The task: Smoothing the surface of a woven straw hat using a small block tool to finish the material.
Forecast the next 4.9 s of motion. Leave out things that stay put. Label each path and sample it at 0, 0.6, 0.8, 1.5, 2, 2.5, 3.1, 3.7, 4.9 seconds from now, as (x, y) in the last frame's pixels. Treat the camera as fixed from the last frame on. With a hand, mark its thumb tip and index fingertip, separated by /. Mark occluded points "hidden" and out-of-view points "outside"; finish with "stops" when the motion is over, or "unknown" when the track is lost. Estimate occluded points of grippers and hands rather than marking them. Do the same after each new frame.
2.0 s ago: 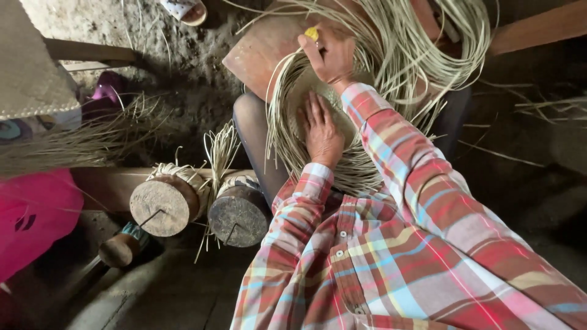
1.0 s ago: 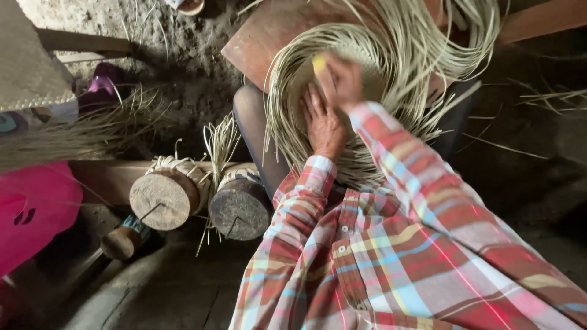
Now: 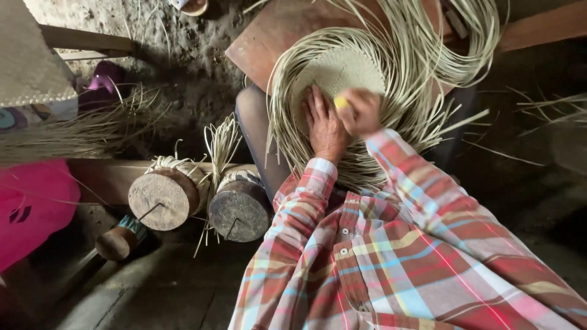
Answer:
unfinished woven straw hat: (338, 90) (337, 90) (338, 89) (337, 89) (339, 89) (331, 94) (341, 100) (339, 102) (337, 94)
small glass bottle with yellow cap: (342, 105) (332, 84) (317, 52) (343, 81) (337, 53) (337, 16) (367, 66) (361, 74) (321, 68)
left hand: (342, 116)/(326, 91) (341, 117)/(326, 91) (338, 119)/(324, 90) (339, 122)/(323, 89) (344, 115)/(324, 88) (352, 107)/(322, 88) (351, 116)/(325, 94) (334, 117)/(328, 101) (334, 113)/(319, 91)
right hand: (339, 101)/(337, 94) (328, 86)/(329, 81) (315, 55)/(315, 56) (341, 78)/(338, 76) (335, 53)/(330, 58) (333, 17)/(337, 24) (360, 66)/(362, 74) (367, 69)/(360, 79) (323, 71)/(321, 70)

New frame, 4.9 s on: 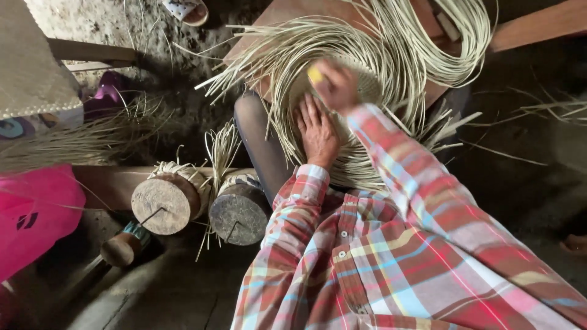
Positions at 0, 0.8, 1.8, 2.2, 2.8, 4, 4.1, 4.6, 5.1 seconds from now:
small glass bottle with yellow cap: (316, 76) (328, 99) (351, 111) (330, 77) (350, 75) (364, 107) (353, 98) (352, 115) (339, 110)
right hand: (318, 79)/(317, 79) (330, 99)/(329, 95) (346, 111)/(345, 108) (332, 74)/(328, 78) (348, 73)/(347, 80) (364, 104)/(362, 113) (352, 92)/(351, 98) (346, 112)/(345, 109) (335, 110)/(336, 101)

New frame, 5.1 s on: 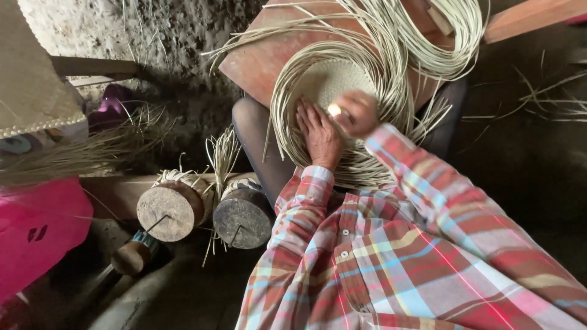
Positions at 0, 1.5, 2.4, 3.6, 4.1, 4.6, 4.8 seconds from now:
unfinished woven straw hat: (334, 104) (329, 100) (331, 102) (339, 112) (70, 124) (339, 97) (345, 105)
small glass bottle with yellow cap: (335, 111) (293, 78) (345, 74) (415, 146) (454, 147) (467, 162) (463, 139)
left hand: (332, 117)/(316, 102) (337, 127)/(320, 105) (334, 115)/(318, 102) (313, 117)/(303, 110) outside (342, 140)/(352, 125) (356, 153)/(360, 138)
right hand: (330, 111)/(331, 102) (292, 84)/(294, 78) (343, 76)/(341, 73) (426, 111)/(404, 136) (481, 109)/(436, 127) (511, 123)/(453, 139) (515, 104)/(456, 118)

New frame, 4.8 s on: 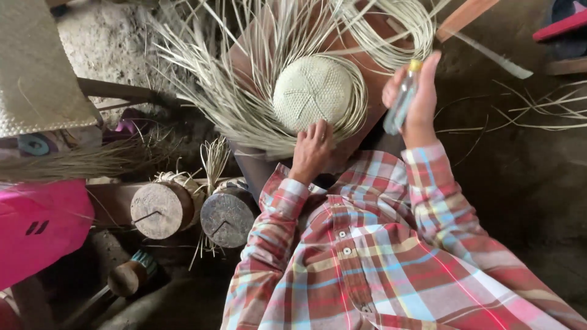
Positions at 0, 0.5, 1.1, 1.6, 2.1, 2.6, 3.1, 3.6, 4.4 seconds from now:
small glass bottle with yellow cap: (403, 98) (323, 68) (298, 46) (300, 43) (317, 93) (317, 94) (307, 42) (326, 57) (319, 79)
left hand: (327, 140)/(328, 123) (316, 96)/(300, 78) (319, 102)/(302, 84) (316, 98)/(301, 81) (312, 101)/(293, 86) (309, 109)/(296, 87) (308, 97)/(300, 81) (311, 103)/(302, 85) (315, 112)/(309, 87)
right hand: (436, 59)/(394, 81) (329, 57)/(325, 74) (295, 43)/(297, 52) (302, 45)/(307, 57) (311, 90)/(314, 94) (311, 85)/(316, 93) (308, 37)/(308, 55) (327, 47)/(328, 65) (315, 73)/(317, 83)

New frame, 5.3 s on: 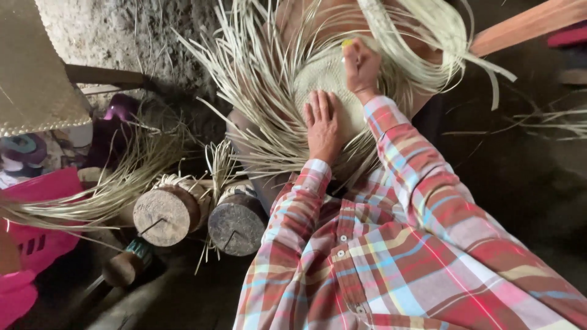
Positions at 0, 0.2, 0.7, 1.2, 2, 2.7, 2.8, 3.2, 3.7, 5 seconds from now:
small glass bottle with yellow cap: (348, 49) (352, 64) (346, 40) (349, 40) (359, 60) (349, 76) (355, 99) (342, 57) (341, 45) (362, 86)
left hand: (336, 117)/(331, 94) (339, 121)/(338, 94) (338, 122)/(341, 94) (343, 122)/(340, 94) (341, 123)/(330, 108) (337, 121)/(340, 106) (340, 118)/(341, 108) (341, 118)/(342, 108) (336, 118)/(340, 106) (336, 111)/(336, 94)
right hand: (349, 47)/(348, 58) (352, 64)/(357, 78) (342, 38)/(346, 51) (349, 40)/(348, 53) (360, 59)/(362, 71) (345, 75)/(352, 88) (351, 91)/(354, 102) (339, 57)/(342, 68) (343, 42)/(347, 58) (360, 85)/(360, 94)

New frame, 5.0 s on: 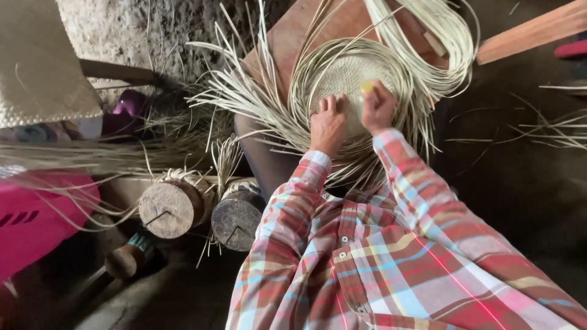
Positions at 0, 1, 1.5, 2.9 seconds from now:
unfinished woven straw hat: (351, 94) (353, 101) (349, 98) (299, 103)
small glass bottle with yellow cap: (368, 90) (421, 153) (402, 164) (467, 94)
left hand: (341, 114)/(341, 97) (385, 172)/(365, 124) (371, 165)/(366, 126) (320, 155)/(327, 149)
right hand: (365, 89)/(365, 98) (434, 124)/(417, 146) (402, 131)/(394, 155) (500, 76)/(488, 77)

